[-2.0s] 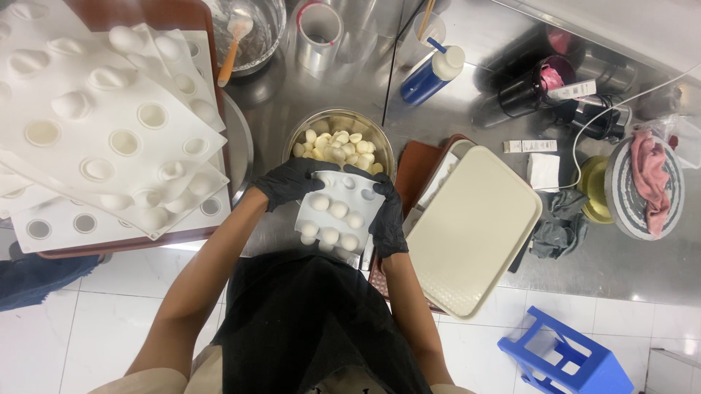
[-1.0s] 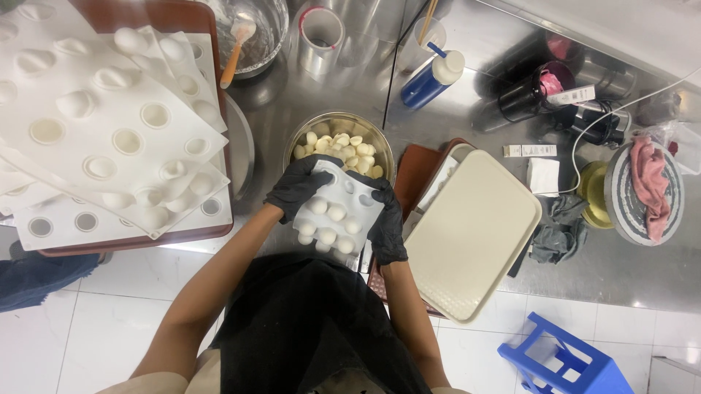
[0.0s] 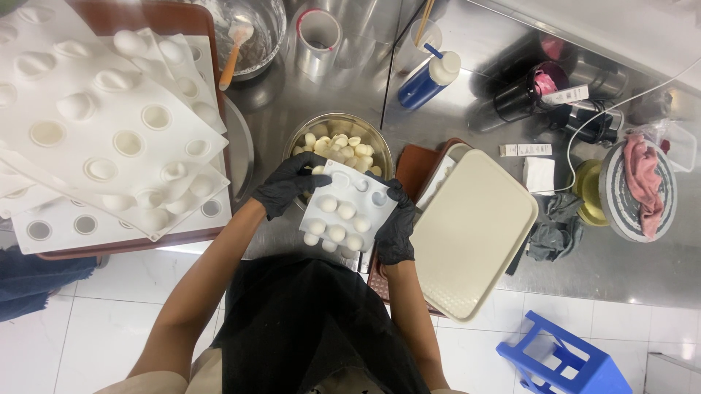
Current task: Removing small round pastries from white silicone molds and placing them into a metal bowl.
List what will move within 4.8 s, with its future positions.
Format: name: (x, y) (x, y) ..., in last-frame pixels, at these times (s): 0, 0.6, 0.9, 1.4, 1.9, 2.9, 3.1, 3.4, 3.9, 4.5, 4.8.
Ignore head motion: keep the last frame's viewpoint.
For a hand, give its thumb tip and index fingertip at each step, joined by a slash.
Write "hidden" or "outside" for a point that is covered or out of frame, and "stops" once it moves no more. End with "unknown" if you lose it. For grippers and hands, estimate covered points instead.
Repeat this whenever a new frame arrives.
white silicone mold: (345, 206) (348, 207) (349, 207) (347, 205) (345, 205) (352, 208) (349, 219) (359, 216) (351, 198) (347, 184) (345, 193)
left hand: (328, 182)/(327, 172) (325, 201)/(334, 186) (326, 208)/(333, 195) (327, 203)/(331, 190) (324, 194)/(304, 147) (317, 220)/(321, 211) (319, 209)/(330, 212) (319, 246)/(330, 228) (333, 213)/(334, 191) (309, 196)/(319, 185) (316, 195)/(326, 183)
right hand: (389, 193)/(386, 189) (392, 196)/(391, 190) (386, 193)/(383, 182) (396, 194)/(402, 173) (360, 218)/(394, 200) (388, 219)/(376, 214) (385, 214)/(369, 209) (380, 246)/(380, 222) (371, 215)/(370, 202) (373, 216)/(372, 196) (375, 204)/(373, 183)

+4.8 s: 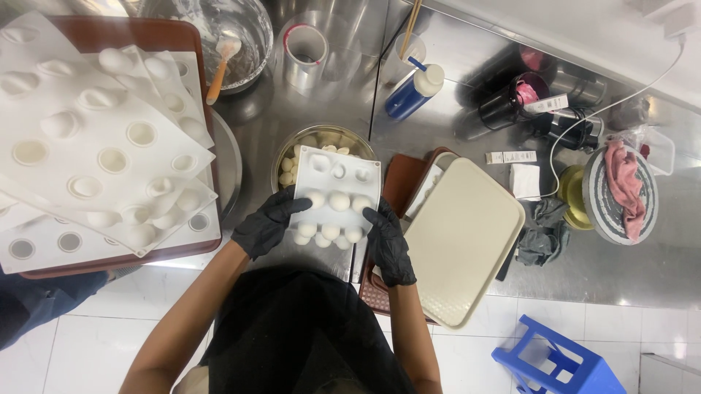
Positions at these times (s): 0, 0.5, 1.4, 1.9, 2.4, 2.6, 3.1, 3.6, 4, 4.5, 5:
left hand: (307, 203)/(317, 190) (319, 195)/(323, 175) (322, 202)/(317, 170) (334, 213)/(337, 186) (322, 196)/(316, 170) (320, 193)/(323, 178) (326, 197)/(327, 181) (320, 190)/(325, 170) (327, 200)/(327, 186) (332, 182)/(329, 166) (322, 174)/(326, 162)
right hand: (366, 211)/(364, 190) (354, 194)/(355, 179) (356, 198)/(350, 181) (350, 189)/(350, 172) (363, 202)/(359, 186) (368, 204)/(361, 188) (358, 187)/(355, 183) (356, 191)/(355, 183) (337, 200)/(341, 186) (335, 199)/(339, 186) (341, 194)/(348, 180)

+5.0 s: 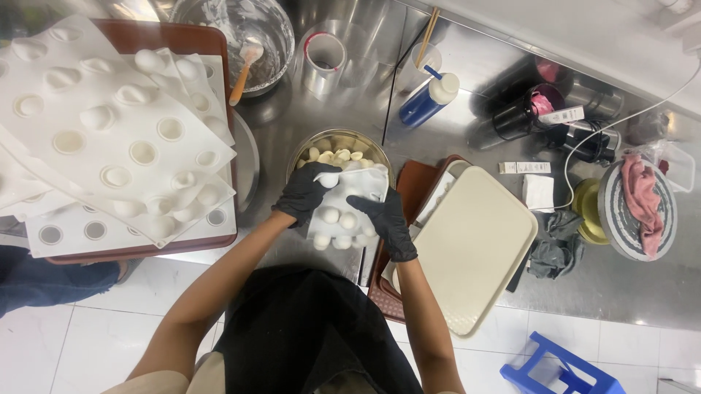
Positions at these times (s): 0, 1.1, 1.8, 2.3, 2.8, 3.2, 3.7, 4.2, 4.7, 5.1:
white silicone mold: (347, 202) (347, 198) (348, 199) (348, 198) (352, 198) (354, 198) (342, 189) (352, 196) (352, 183) (343, 183)
left hand: (332, 182)/(335, 170) (333, 175)/(333, 170) (331, 177)/(333, 169) (332, 171)/(329, 160) (343, 178)/(342, 166) (352, 188)/(352, 180) (326, 157)/(328, 151) (329, 183)/(346, 187) (333, 194)/(343, 191) (323, 189)/(334, 182)
right hand: (350, 200)/(357, 188) (354, 195)/(359, 178) (357, 195)/(363, 178) (358, 199)/(359, 188) (354, 190)/(361, 180) (363, 191)/(368, 186) (368, 209)/(365, 191) (370, 196)/(366, 181) (367, 185)/(367, 173) (360, 193)/(360, 170)

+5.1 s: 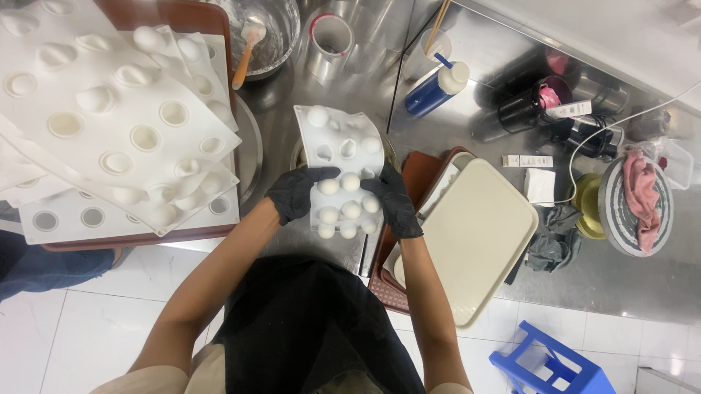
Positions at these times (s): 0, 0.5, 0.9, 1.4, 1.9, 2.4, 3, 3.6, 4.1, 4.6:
white silicone mold: (346, 173) (351, 172) (355, 169) (356, 169) (355, 178) (355, 175) (364, 165) (366, 171) (362, 176) (376, 133)
left hand: (326, 179)/(337, 172) (351, 169)/(356, 172) (354, 168)/(354, 171) (355, 171)/(355, 172) (343, 157)/(349, 161) (348, 178)/(350, 166) (341, 165)/(341, 154) (340, 168)/(345, 169) (334, 165)/(342, 166) (370, 143)/(372, 115)
right hand: (364, 184)/(364, 160) (360, 182)/(367, 157) (351, 177)/(366, 154) (353, 173)/(361, 156) (384, 178)/(372, 171) (385, 166)/(378, 164) (381, 184)/(377, 176) (386, 192)/(382, 173) (383, 198)/(383, 171) (387, 162)/(386, 142)

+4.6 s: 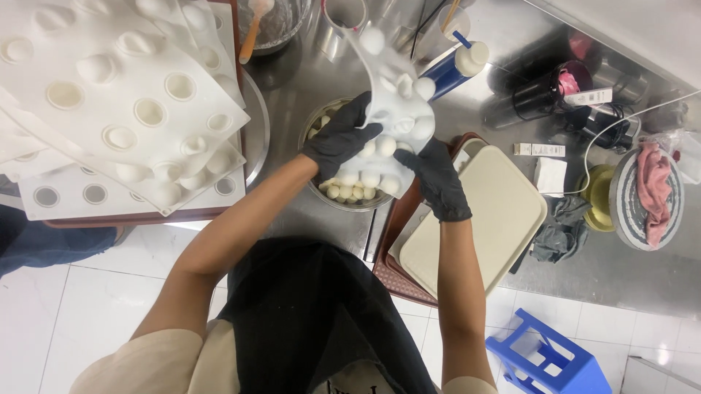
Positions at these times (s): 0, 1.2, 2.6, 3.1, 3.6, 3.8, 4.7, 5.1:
white silicone mold: (388, 120) (367, 128) (357, 147) (357, 155) (374, 149) stops
left hand: (382, 131)/(385, 102) (364, 141)/(367, 122) (368, 175)/(361, 163) (347, 165)/(343, 157) (352, 167)/(363, 155) (350, 171)/(360, 159) (354, 196)/(365, 184) (358, 178)/(359, 173)
right hand: (398, 151)/(398, 130) (381, 148)/(384, 121) (364, 166)/(374, 153) (366, 173)/(366, 162) (388, 166)/(388, 154) (390, 170)/(388, 159) (390, 169)/(393, 155) (383, 163)/(386, 151)

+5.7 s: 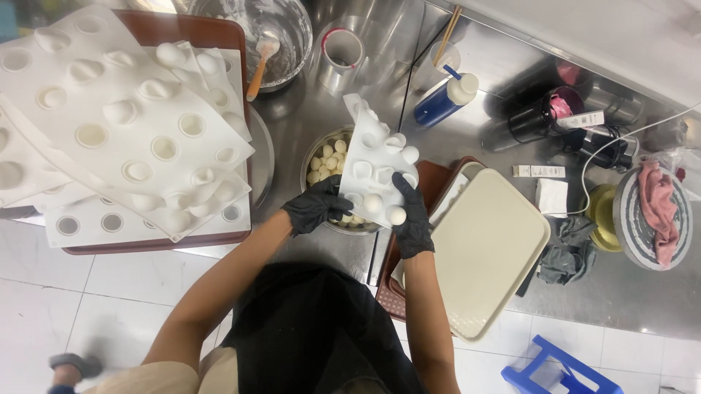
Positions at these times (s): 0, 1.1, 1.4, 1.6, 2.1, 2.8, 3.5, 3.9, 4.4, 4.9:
white silicone mold: (377, 164) (366, 174) (365, 171) (369, 168) (365, 163) (348, 161) (346, 160) (353, 166) (554, 175) (475, 229)
left hand: (348, 201)/(354, 185) (339, 196)/(348, 193) (347, 195)/(351, 188) (351, 194)/(353, 190) (347, 188)/(348, 184) (351, 198)/(347, 185) (357, 200)/(355, 187) (349, 194)/(352, 191) (324, 225)/(331, 222) (349, 259)/(345, 262)
right hand: (397, 179)/(394, 168) (387, 210)/(377, 201) (376, 217)/(373, 206) (373, 207)/(367, 201) (377, 203)/(373, 195) (367, 198)/(370, 190) (370, 201)/(370, 198) (389, 197)/(387, 195) (577, 190)/(594, 184) (406, 267)/(439, 247)

